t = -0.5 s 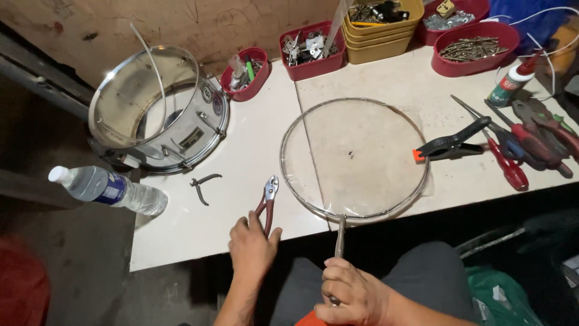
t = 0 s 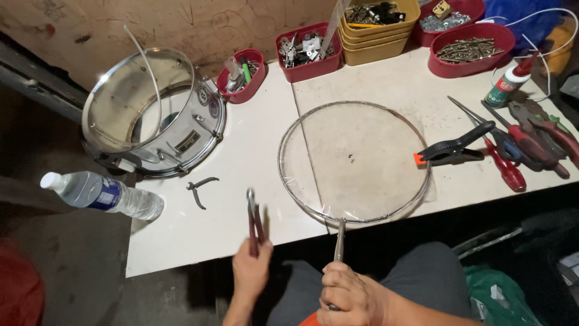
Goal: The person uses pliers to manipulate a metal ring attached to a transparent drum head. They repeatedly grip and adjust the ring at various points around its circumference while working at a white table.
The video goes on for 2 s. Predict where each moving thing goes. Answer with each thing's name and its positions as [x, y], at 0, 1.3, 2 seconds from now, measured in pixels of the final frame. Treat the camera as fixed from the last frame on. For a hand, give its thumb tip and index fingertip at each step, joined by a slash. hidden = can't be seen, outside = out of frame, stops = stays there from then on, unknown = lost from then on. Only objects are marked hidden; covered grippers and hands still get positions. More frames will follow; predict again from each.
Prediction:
red-handled cutting pliers: [255, 222] [309, 246] [313, 247]
left hand: [269, 243]/[264, 251] [304, 275]/[312, 274] [309, 277]/[315, 278]
right hand: [321, 303]/[324, 314] [325, 310]/[336, 314] [320, 313]/[335, 314]

